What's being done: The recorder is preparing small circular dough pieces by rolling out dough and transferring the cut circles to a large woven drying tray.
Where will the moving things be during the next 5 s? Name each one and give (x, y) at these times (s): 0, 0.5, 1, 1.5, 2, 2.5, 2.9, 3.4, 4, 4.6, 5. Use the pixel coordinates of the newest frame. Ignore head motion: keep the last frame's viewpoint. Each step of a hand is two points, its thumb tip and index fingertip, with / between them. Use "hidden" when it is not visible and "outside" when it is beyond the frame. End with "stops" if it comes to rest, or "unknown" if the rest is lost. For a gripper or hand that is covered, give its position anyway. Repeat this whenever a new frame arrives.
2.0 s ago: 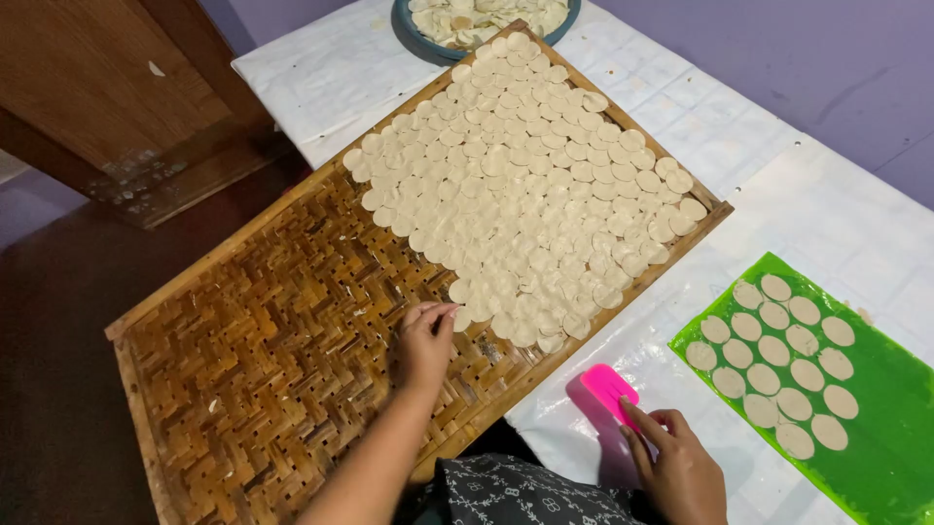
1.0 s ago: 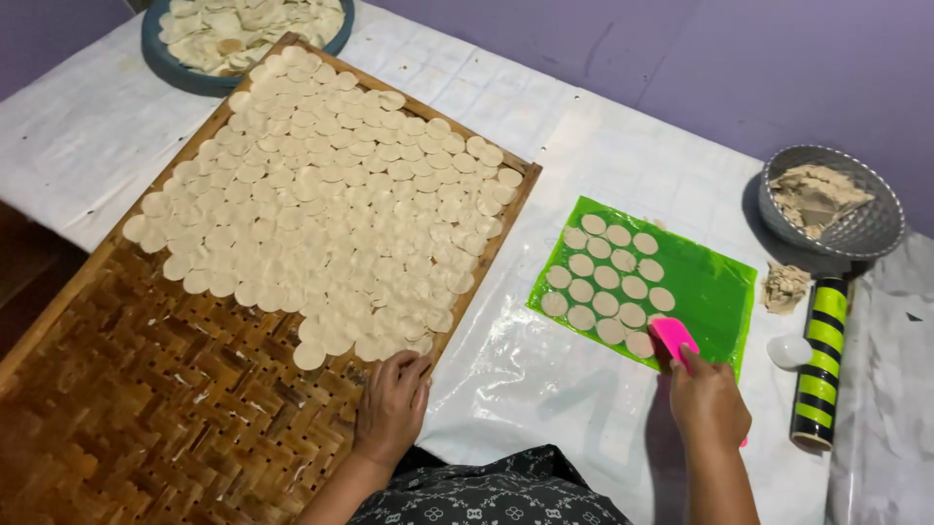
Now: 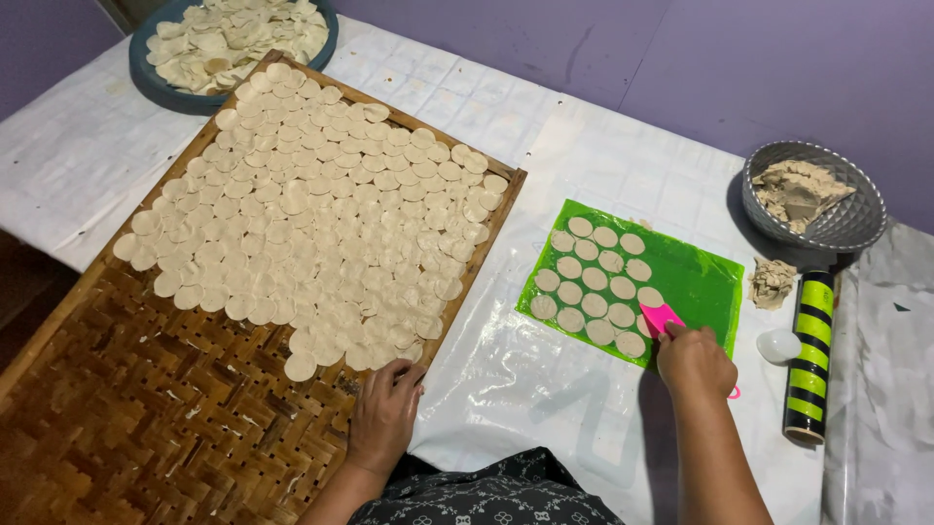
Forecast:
pink plastic spatula: (668, 324) (560, 336) (470, 371) (497, 359) (503, 357) (566, 350) (701, 374) (681, 358) (641, 329) (479, 365) (502, 356)
dough circle: (649, 298) (530, 313) (434, 361) (283, 363) (283, 355) stops
dough circle: (645, 325) (645, 325) (645, 325) (645, 325) (645, 325) (645, 325) (645, 325) (645, 325) (607, 323) (433, 354) (338, 333)
left hand: (421, 391)/(419, 366) (421, 354)/(439, 348) (428, 361)/(429, 355) (293, 360)/(292, 353) (272, 362)/(272, 357) (267, 364)/(238, 347) (416, 389)/(410, 357) (417, 391)/(419, 360) (426, 367)/(428, 344) (434, 348)/(437, 343) (334, 337)/(334, 327)
right hand: (661, 335)/(667, 327) (568, 368)/(561, 339) (491, 401)/(472, 371) (515, 389)/(503, 363) (520, 388)/(509, 360) (578, 379)/(574, 356) (696, 389)/(706, 376) (679, 374)/(691, 375) (645, 359)/(646, 335) (505, 392)/(482, 366) (522, 384)/(510, 361)

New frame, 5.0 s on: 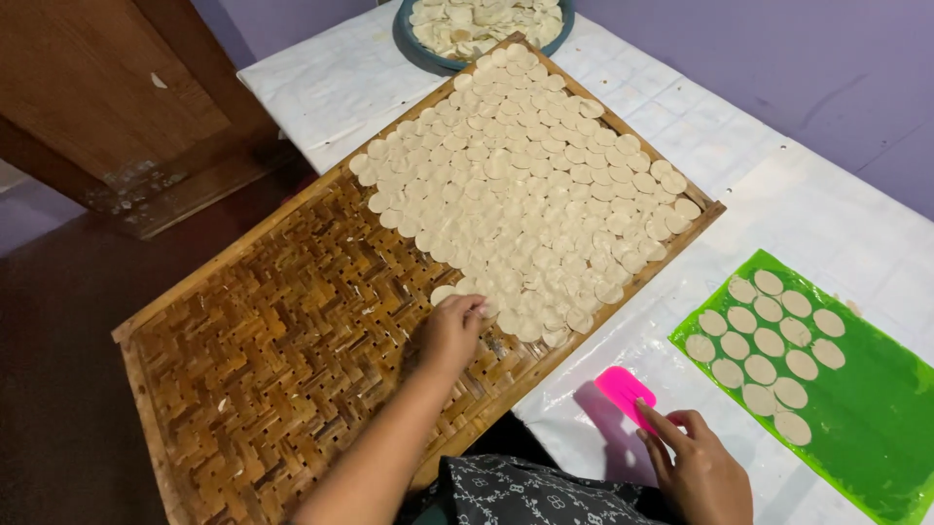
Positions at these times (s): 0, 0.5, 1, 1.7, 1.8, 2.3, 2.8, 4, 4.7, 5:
pink plastic spatula: (633, 398) (651, 407) (704, 422) (813, 509) (815, 506) (811, 486) (713, 423) (649, 407) (659, 415) (758, 437)
dough circle: (485, 308) (449, 280) stops
dough circle: (792, 427) (792, 427) (792, 427) (792, 427) (792, 427) (804, 446) (690, 389) (434, 298) (424, 295) (424, 295)
left hand: (480, 310)/(482, 302) (438, 288)/(443, 275) (465, 307)/(453, 267) (547, 387)/(549, 340) (547, 386)/(550, 339) (548, 383)/(549, 337) (574, 364)/(587, 359) (427, 301)/(429, 292) (414, 308)/(400, 272) (510, 350)/(500, 309)
right hand: (645, 435)/(640, 407) (659, 444)/(659, 419) (706, 457)/(710, 432) outside/(818, 518) outside (804, 506)/(815, 495) (713, 462)/(717, 428) (657, 445)/(658, 419) (666, 451)/(668, 426) (752, 465)/(767, 449)

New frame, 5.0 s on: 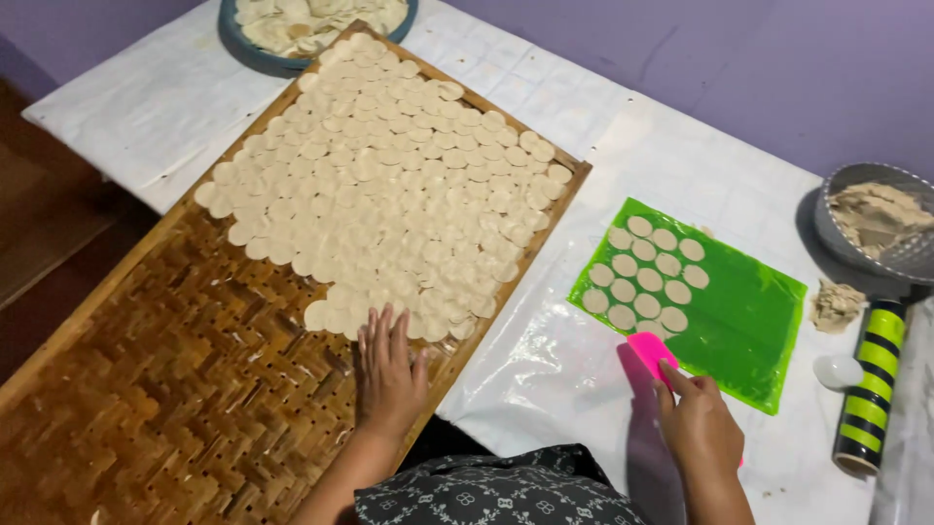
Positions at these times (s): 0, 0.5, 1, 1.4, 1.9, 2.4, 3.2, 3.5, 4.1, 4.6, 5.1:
pink plastic spatula: (657, 359) (702, 365) (690, 360) (693, 344) (547, 359) (540, 358) (558, 356) (555, 359) (637, 341) (716, 326) (708, 312)
dough circle: (673, 318) (673, 318) (673, 318) (676, 319) (506, 348) (443, 340) (303, 296) stops
left hand: (421, 348)/(400, 309) (460, 373)/(442, 328) (455, 374)/(437, 328) (454, 372)/(437, 328) (476, 334)/(502, 348) (448, 336)/(446, 331) (299, 297)/(301, 290) (303, 326)/(293, 286) unknown
right hand: (657, 385)/(666, 367) (698, 382)/(704, 370) (689, 377)/(691, 369) (688, 368)/(695, 355) (568, 396)/(553, 365) (556, 391)/(548, 365) (573, 391)/(567, 367) (570, 392)/(565, 367) (641, 370)/(645, 352) (713, 339)/(722, 328) (708, 327)/(714, 322)

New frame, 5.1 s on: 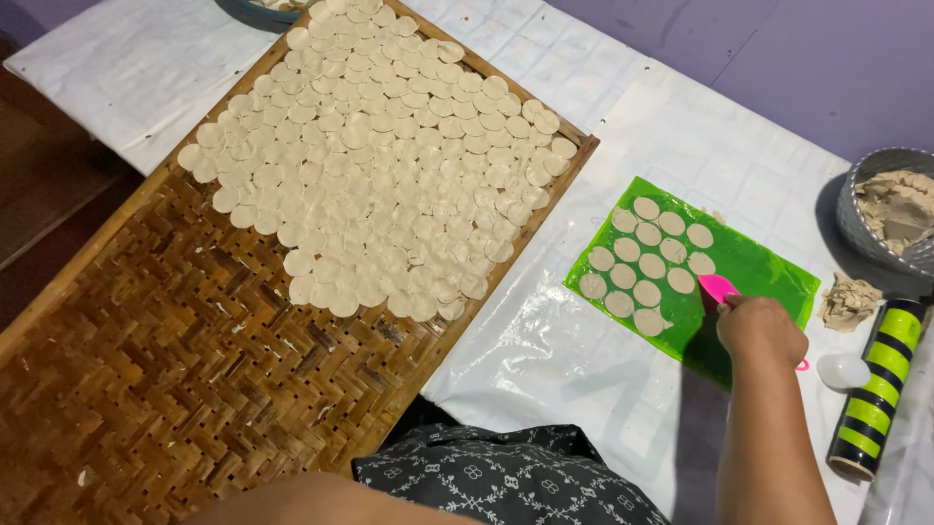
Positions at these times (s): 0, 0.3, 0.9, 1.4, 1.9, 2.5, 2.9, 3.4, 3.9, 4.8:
pink plastic spatula: (722, 292) (715, 293) (613, 306) (525, 341) (543, 340) (553, 340) (561, 340) (551, 344) (709, 331) (703, 302)
dough circle: (700, 264) (698, 270) (581, 283) (487, 332) (386, 295) (303, 262) (297, 255) (292, 259) stops
left hand: outside (500, 454)/(555, 430) (473, 317)/(502, 314) (483, 322)/(486, 316) (395, 299)/(389, 281) (286, 262)/(281, 229) (280, 260)/(258, 220) (303, 280)/(268, 236) (470, 359)/(456, 307) (463, 348)/(449, 303)
right hand: (722, 307)/(728, 302) (714, 304)/(722, 300) (621, 337)/(618, 311) (547, 377)/(529, 345) (558, 372)/(551, 349) (570, 372)/(560, 344) (576, 374)/(568, 347) (566, 374)/(559, 350) (702, 348)/(711, 336) (693, 324)/(702, 309)

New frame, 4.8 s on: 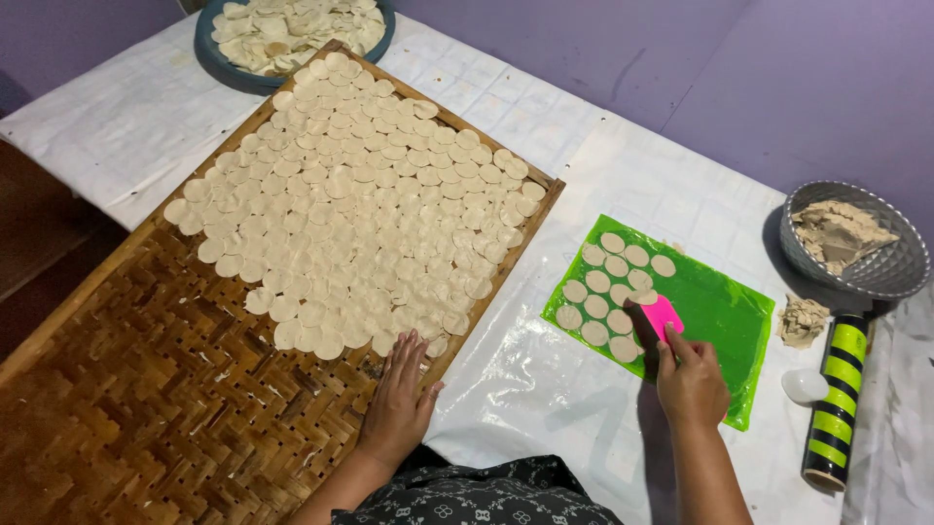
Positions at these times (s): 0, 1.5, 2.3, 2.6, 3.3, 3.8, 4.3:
pink plastic spatula: (665, 322) (530, 357) (636, 358) (685, 390) (658, 353) (712, 303) (790, 341)
dough circle: (644, 296) (268, 328) stops
dough circle with a ragged edge: (625, 349) (625, 349) (625, 349) (625, 349) (643, 337) (704, 278) (809, 312)
left hand: (440, 381)/(425, 337) (261, 330)/(261, 326) (335, 341)/(310, 315) (436, 385)/(426, 346) (436, 388)/(428, 348) (434, 389)/(427, 350) (429, 391)/(422, 354)
right hand: (659, 344)/(666, 328) (546, 391)/(539, 366) (637, 388)/(644, 371) (679, 410)/(688, 394) (663, 373)/(670, 360) (705, 316)/(718, 307) (787, 353)/(775, 353)

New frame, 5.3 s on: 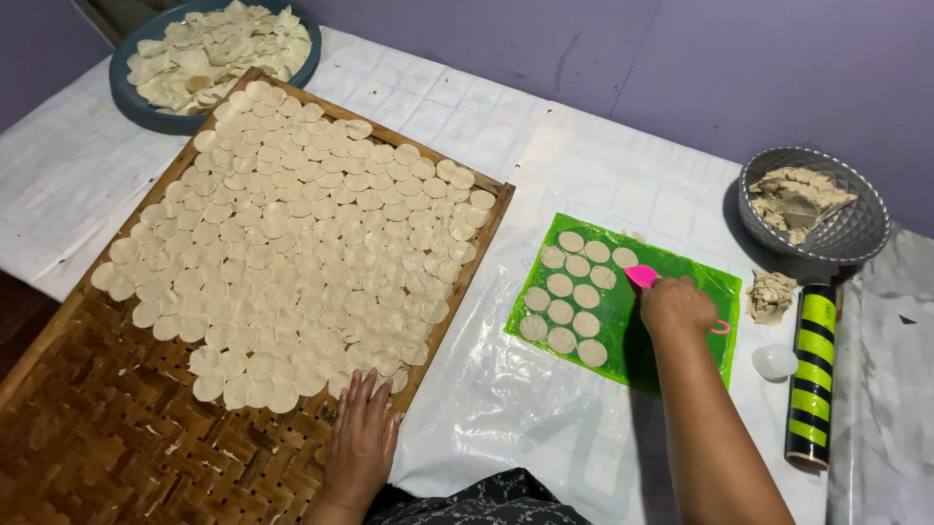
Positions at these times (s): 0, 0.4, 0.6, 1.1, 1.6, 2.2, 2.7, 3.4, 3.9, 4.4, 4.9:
pink plastic spatula: (648, 280) (645, 267) (626, 269) (475, 378) (466, 383) (480, 385) (560, 352) (630, 364) (622, 356) (533, 358) (476, 384)
dough circle: (625, 258) (626, 251) (603, 249) (437, 379) (372, 390) (311, 384) (321, 382) (333, 378) stops
dough circle: (591, 353) (591, 353) (591, 353) (591, 353) (591, 353) (591, 353) (591, 353) (591, 353) (594, 338) (476, 364) (417, 394)
left hand: (398, 415)/(387, 378) (401, 414)/(388, 377) (407, 409)/(391, 370) (418, 369)/(436, 367) (381, 383)/(364, 360) (323, 392)/(298, 362) (355, 389)/(332, 352) (422, 404)/(407, 360) (420, 401)/(405, 359) (424, 367)/(443, 359) (429, 379)/(431, 371)
right hand: (646, 289)/(658, 288) (641, 282)/(654, 269) (620, 292)/(629, 273) (495, 400)/(481, 370) (483, 407)/(475, 382) (496, 407)/(490, 381) (571, 378)/(575, 354) (631, 382)/(640, 365) (625, 372)/(634, 356) (548, 386)/(542, 356) (495, 407)/(484, 379)

